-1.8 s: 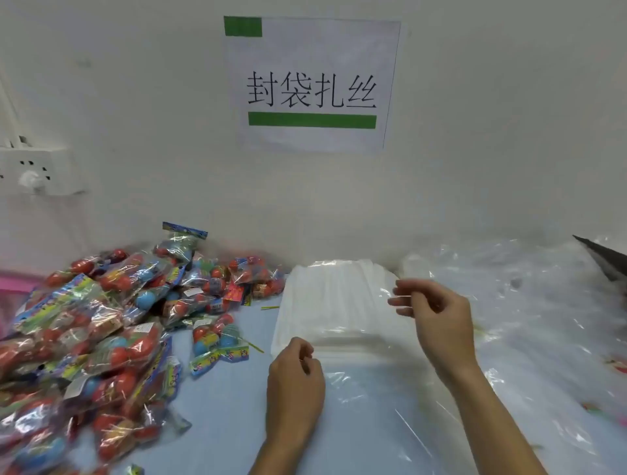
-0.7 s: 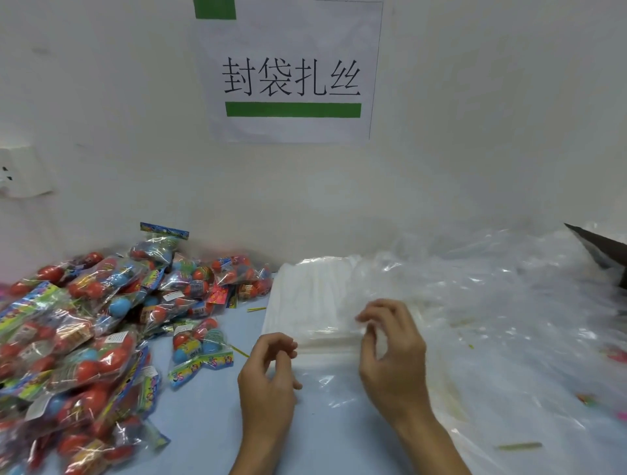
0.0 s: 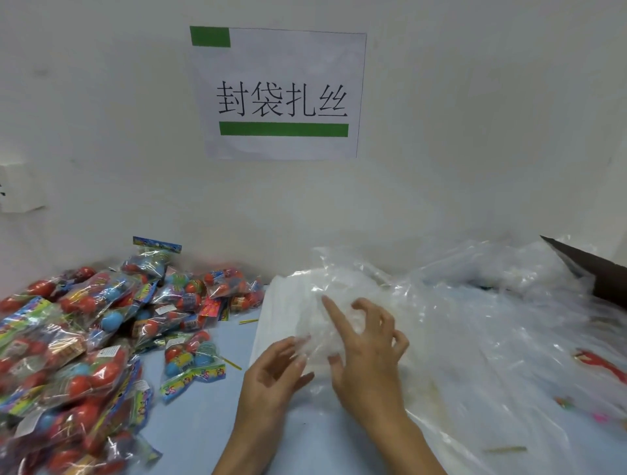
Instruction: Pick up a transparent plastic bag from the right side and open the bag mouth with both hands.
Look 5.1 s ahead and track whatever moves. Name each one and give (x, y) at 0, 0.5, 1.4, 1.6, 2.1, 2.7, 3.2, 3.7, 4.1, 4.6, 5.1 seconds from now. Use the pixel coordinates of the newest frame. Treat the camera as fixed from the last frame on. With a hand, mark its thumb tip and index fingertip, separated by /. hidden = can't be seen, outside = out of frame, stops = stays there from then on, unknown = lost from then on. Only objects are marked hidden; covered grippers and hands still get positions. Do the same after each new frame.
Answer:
clear plastic bag: (436, 411) (436, 411) (436, 411) (437, 399) (440, 381) (372, 389) (301, 388) (295, 413) (313, 410) (296, 401) (303, 397)
crumpled clear plastic bag: (402, 313) (485, 280) (503, 265) (471, 288) stops
gold twist tie: (505, 450) (505, 450) (505, 450) (505, 450) hidden hidden (310, 438) (313, 442) (315, 445) (301, 416) (302, 391)
left hand: (310, 359)/(302, 343) (289, 359)/(289, 341) (287, 360)/(293, 346) (288, 365)/(298, 354) (288, 365)/(299, 355) (308, 344)/(307, 339) (250, 353)/(266, 339) (298, 376)/(309, 361) (276, 391)/(268, 393) (240, 360)/(238, 334) (270, 341)/(272, 346)
right hand: (336, 356)/(325, 308) (479, 231)/(508, 230) (479, 295)/(452, 265) (419, 339)/(410, 321) (439, 287)/(431, 298) (296, 367)/(274, 325) (333, 359)/(340, 313) (312, 370)/(308, 366) (362, 335)/(359, 341) (351, 342)/(347, 349) (364, 335)/(363, 343)

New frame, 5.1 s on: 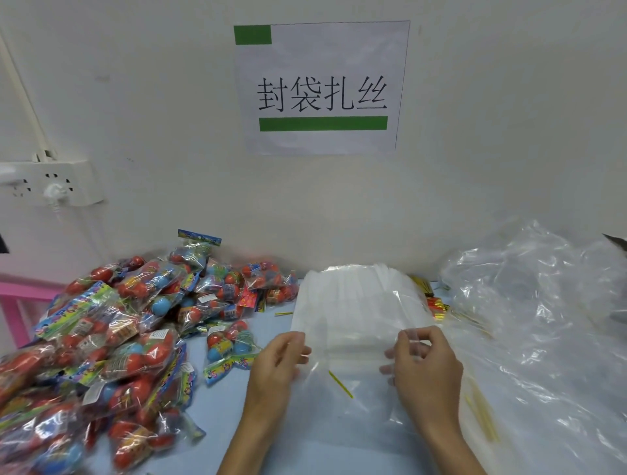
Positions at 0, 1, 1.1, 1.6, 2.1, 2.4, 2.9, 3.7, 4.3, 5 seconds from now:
clear plastic bag: (348, 387) (348, 394) (347, 392) (335, 392) (354, 393) (337, 369) (351, 369) (349, 348) (360, 358) (349, 359)
gold twist tie: (340, 384) (359, 411) (359, 417) (333, 424) (353, 429) (342, 435) (325, 446) stops
left hand: (307, 333)/(308, 338) (260, 350)/(269, 346) (259, 350)/(269, 346) (229, 338)/(244, 337) (288, 336)/(288, 317) (364, 375)/(366, 358) (290, 350)/(307, 334) (294, 353)/(296, 325) (307, 367)/(317, 343) (304, 351)/(290, 335)
right hand: (402, 333)/(401, 341) (428, 329)/(425, 334) (430, 330)/(427, 334) (406, 358)/(409, 329) (401, 331)/(419, 331) (352, 360)/(372, 365) (392, 341)/(397, 334) (380, 354)/(378, 321) (384, 366)/(383, 332) (373, 357)/(374, 338)

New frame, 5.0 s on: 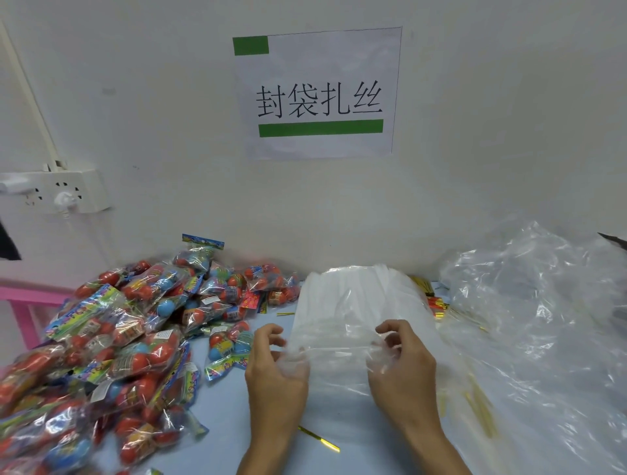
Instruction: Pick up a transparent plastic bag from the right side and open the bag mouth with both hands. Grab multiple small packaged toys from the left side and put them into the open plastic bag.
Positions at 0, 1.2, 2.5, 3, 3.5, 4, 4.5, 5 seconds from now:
clear plastic bag: (338, 348) (313, 269) stops
toy packet with blue-green header: (228, 348) (234, 342) (345, 357) (351, 349) (347, 355) (361, 356) (344, 357) (322, 352)
toy packet with red header: (264, 277) (264, 277) (264, 277) (270, 279) (239, 283) (325, 357) (332, 366) (331, 370)
left hand: (304, 349)/(290, 333) (246, 360)/(239, 327) (256, 298)/(262, 288) (258, 273)/(267, 277) (190, 293)/(208, 284) (306, 343)/(302, 351) (318, 355)/(311, 354) (335, 356)/(314, 338)
right hand: (372, 354)/(372, 335) (402, 330)/(410, 322) (343, 359)/(339, 361) (343, 358)/(339, 360) (345, 357)/(339, 360) (340, 356)/(339, 353) (324, 362)/(329, 345) (318, 383)/(327, 345)

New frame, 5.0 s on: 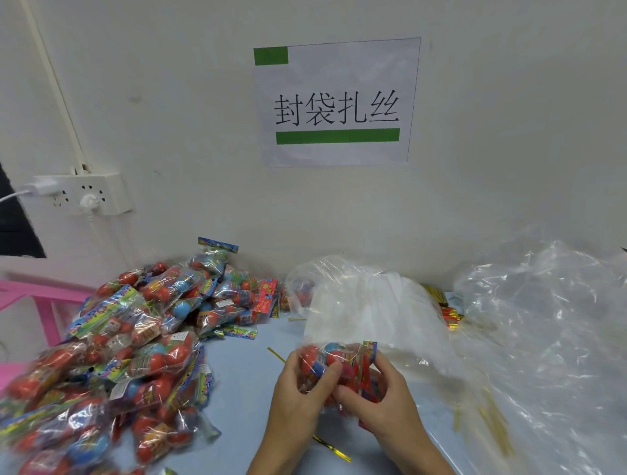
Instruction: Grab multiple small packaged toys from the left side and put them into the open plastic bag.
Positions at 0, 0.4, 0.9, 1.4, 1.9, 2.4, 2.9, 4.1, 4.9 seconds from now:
clear plastic bag: (331, 287) (331, 287) (331, 287) (331, 287) (331, 287) (324, 283) (329, 270) (345, 255) (344, 234)
toy packet with blue-green header: (341, 364) (342, 361) (349, 302) (352, 307) (394, 303) (373, 306) (367, 278) (379, 281) (391, 262)
toy packet with red header: (345, 380) (340, 375) (337, 309) (351, 320) (389, 319) (367, 324) (362, 301) (373, 304) (377, 282)
left hand: (348, 365)/(327, 346) (339, 353)/(325, 333) (326, 268)/(331, 286) (320, 276)/(340, 297) (308, 310)/(311, 300) (306, 289)/(302, 278) (326, 279)/(326, 263) (348, 274)/(359, 256) (347, 256)/(350, 239)
right hand: (330, 391)/(339, 353) (329, 367)/(333, 349) (335, 301)/(339, 303) (332, 308)/(337, 297) (373, 307)/(387, 297) (351, 318)/(368, 303) (349, 314)/(356, 276) (355, 288)/(359, 287) (367, 265)/(372, 273)

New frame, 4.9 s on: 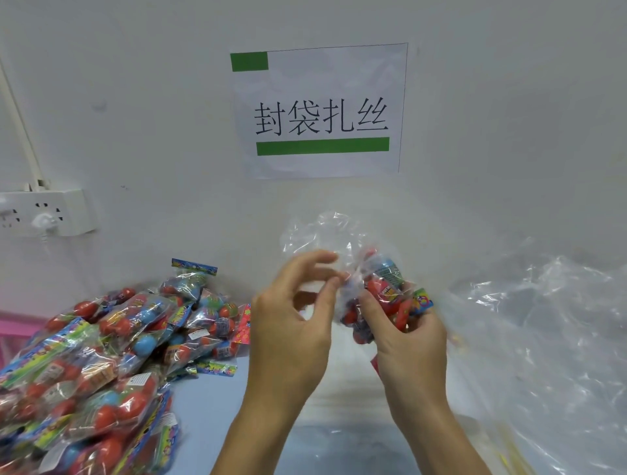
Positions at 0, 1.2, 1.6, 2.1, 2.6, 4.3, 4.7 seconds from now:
clear plastic bag: (333, 255) (365, 293) (317, 279) (329, 273) (353, 285) (313, 303) (366, 311)
toy packet with blue-green header: (390, 284) (409, 289) (358, 309) (368, 296) (379, 282) hidden hidden
toy packet with red header: (374, 309) (390, 304) (351, 330) (358, 318) (365, 305) hidden hidden
left hand: (337, 279)/(341, 258) (375, 355)/(377, 374) (351, 295)/(340, 253) (383, 303)/(390, 296) (349, 305)/(333, 305) (427, 323)/(431, 329) (309, 324)/(302, 307)
right hand: (361, 288)/(367, 297) (402, 284)/(394, 299) (325, 313)/(329, 315) (328, 334)/(317, 341) (351, 285)/(370, 302) unknown

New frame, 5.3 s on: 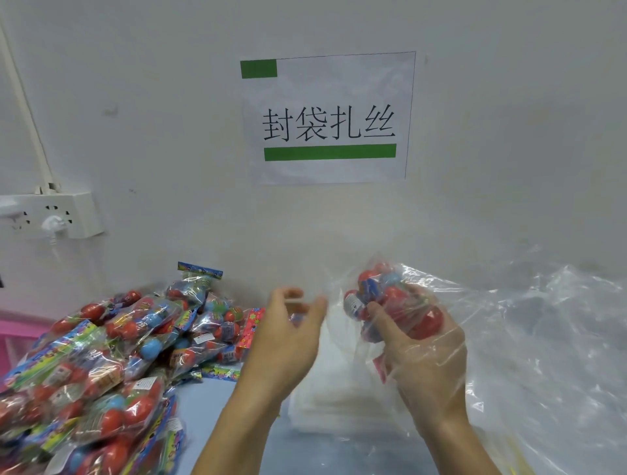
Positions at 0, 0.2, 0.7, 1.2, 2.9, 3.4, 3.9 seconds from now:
clear plastic bag: (397, 323) (394, 324) (377, 321) (383, 326) hidden (378, 389) (368, 418)
toy packet with blue-green header: (390, 292) (367, 298) (392, 291) (378, 292) hidden hidden (378, 442)
toy packet with red header: (384, 315) (369, 318) (392, 313) (398, 324) hidden hidden (356, 447)
left hand: (322, 295)/(308, 289) (301, 281)/(293, 274) (264, 274)/(262, 266) (401, 316)/(403, 310) (339, 326)/(316, 328) (396, 359)/(406, 352) (383, 347)/(386, 352)
right hand: (398, 325)/(411, 315) (346, 316)/(364, 284) (362, 308)/(388, 288) (369, 324)/(365, 294) unknown

